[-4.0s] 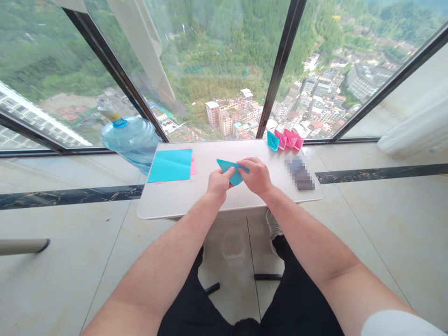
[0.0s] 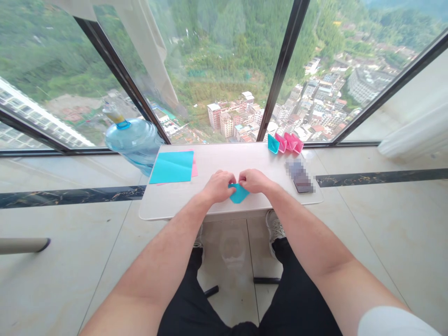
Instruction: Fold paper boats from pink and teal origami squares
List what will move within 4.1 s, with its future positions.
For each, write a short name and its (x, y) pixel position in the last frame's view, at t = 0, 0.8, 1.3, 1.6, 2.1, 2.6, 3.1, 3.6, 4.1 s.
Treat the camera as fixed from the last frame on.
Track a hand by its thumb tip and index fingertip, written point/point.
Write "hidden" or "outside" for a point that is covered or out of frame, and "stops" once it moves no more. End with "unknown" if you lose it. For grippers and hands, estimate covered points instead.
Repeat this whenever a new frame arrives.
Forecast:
left hand: (233, 189)/(235, 186) (225, 189)/(225, 191) (230, 187)/(231, 190) (224, 188)/(226, 191) (227, 189)/(229, 189) (228, 189)/(229, 190) (228, 191)/(232, 193) stops
right hand: (243, 183)/(240, 186) (247, 187)/(246, 189) (239, 187)/(238, 190) (241, 187)/(242, 190) (240, 185)/(241, 188) (242, 189)/(236, 190) (245, 189)/(242, 190) (245, 190)/(247, 192) (250, 197)/(246, 194)

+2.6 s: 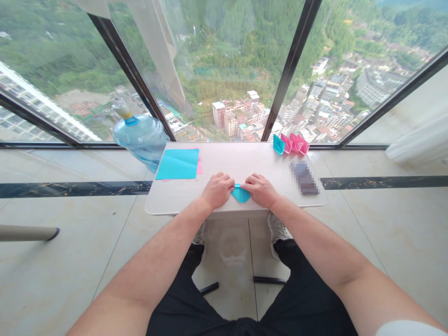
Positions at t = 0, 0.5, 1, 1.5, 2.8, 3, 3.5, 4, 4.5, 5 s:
folded teal origami paper: (241, 193) (241, 193) (242, 193) (243, 193) (243, 181) (243, 181) (241, 177) (242, 177) (240, 178) (238, 177)
left hand: (233, 188)/(234, 189) (232, 189)/(236, 191) (231, 190)/(235, 192) (234, 195)/(236, 193) (239, 190)/(246, 182) (239, 190)/(246, 182) (240, 186)/(247, 179) (241, 184)/(241, 176) (239, 186)/(237, 179) (239, 187)/(237, 180)
right hand: (246, 188)/(240, 189) (249, 189)/(246, 189) (249, 190)/(251, 192) (254, 196)/(250, 193) (256, 177)/(253, 179) (257, 179)/(255, 183) (253, 181)/(250, 183) (250, 183)/(246, 180) (245, 183)/(241, 176) (242, 183)/(237, 178)

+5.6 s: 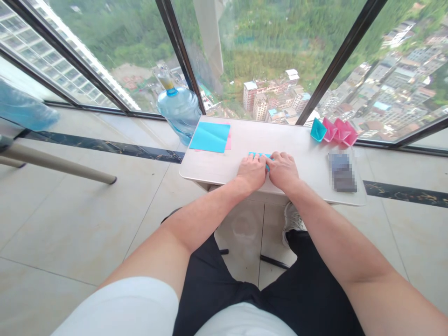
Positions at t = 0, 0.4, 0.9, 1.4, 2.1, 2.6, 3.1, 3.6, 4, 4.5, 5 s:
folded teal origami paper: (266, 161) (264, 161) (265, 160) (270, 156) (264, 151) (265, 152) (268, 151) (273, 140) (270, 167) (268, 166) (266, 167)
left hand: (265, 168)/(263, 158) (265, 169)/(257, 156) (266, 168)/(266, 156) (267, 163)/(266, 150) (270, 161)/(268, 149) (267, 161)/(254, 143) (266, 159)/(264, 160) (264, 138)/(262, 143) (266, 159)/(270, 149) (259, 158)/(261, 160) (251, 157)/(253, 161)
right hand: (268, 165)/(263, 159) (267, 167)/(262, 157) (271, 165)/(268, 160) (285, 162)/(282, 154) (271, 159)/(268, 152) (279, 160)/(276, 154) (278, 157)/(278, 149) (283, 141)/(286, 133) (275, 161)/(270, 156) (278, 161)/(275, 162) (283, 163)/(277, 165)

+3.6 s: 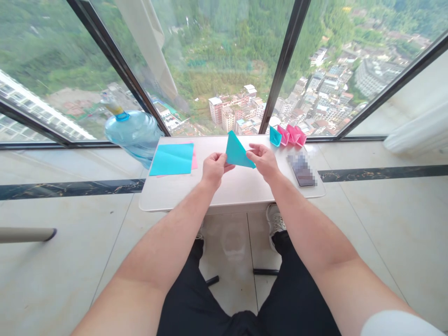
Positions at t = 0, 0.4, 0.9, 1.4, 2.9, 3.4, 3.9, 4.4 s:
folded teal origami paper: (237, 153) (241, 178) stops
left hand: (228, 153)/(227, 158) (235, 172)/(238, 161) (228, 172)/(231, 174) (221, 173)/(224, 176) (234, 181)/(234, 177) (235, 182)/(237, 177) (234, 180)/(240, 172) (235, 181)/(241, 171)
right hand: (246, 153)/(248, 145) (244, 172)/(238, 168) (247, 172)/(245, 172) (253, 172)/(247, 175) (254, 173)/(249, 178) (254, 174)/(250, 179) (254, 172)/(254, 176) (248, 172)/(252, 175)

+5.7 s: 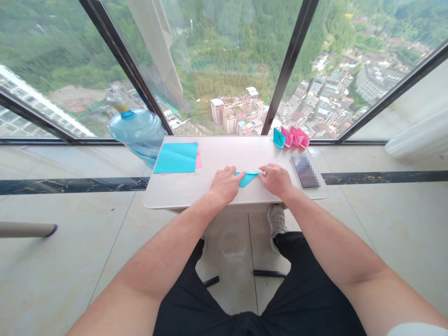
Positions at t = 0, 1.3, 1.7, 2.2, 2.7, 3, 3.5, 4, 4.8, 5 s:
left hand: (235, 181)/(245, 172) (237, 181)/(248, 174) (237, 181)/(247, 175) (236, 182)/(249, 173) (236, 182)/(249, 173) (236, 182)/(249, 175) (236, 183)/(248, 174) (236, 184)/(248, 173) (240, 190)/(233, 180) (240, 189)/(234, 179)
right hand: (261, 174)/(259, 170) (256, 172)/(256, 175) (258, 175)/(255, 177) (255, 171)/(256, 175) (253, 172)/(252, 174) (256, 173)/(254, 175) (258, 174)/(252, 175) (252, 174)/(249, 173) (247, 179)/(248, 178) (248, 180)/(240, 172)

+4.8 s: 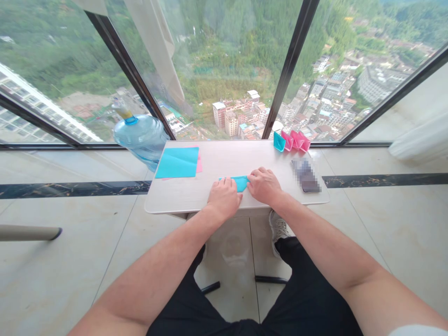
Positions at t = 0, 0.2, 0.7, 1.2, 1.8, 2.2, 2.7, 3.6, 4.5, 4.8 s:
folded teal origami paper: (240, 183) (240, 183) (242, 182) (241, 183) (238, 177) (237, 172) (241, 176) (236, 164) (238, 171) (237, 171)
left hand: (241, 194)/(234, 184) (241, 193)/(235, 183) (241, 193)/(238, 179) (240, 194)/(230, 178) (239, 190)/(228, 167) (229, 178)/(229, 171) (235, 178)/(235, 171) (244, 167)/(236, 169) (242, 168)/(237, 160) (242, 169)/(235, 162)
right hand: (248, 183)/(249, 182) (249, 184)/(240, 176) (264, 177)/(262, 169) (256, 179)/(256, 178) (247, 182)/(247, 176) (244, 177)/(246, 174) (246, 178)/(245, 174) (239, 173)/(238, 174) stops

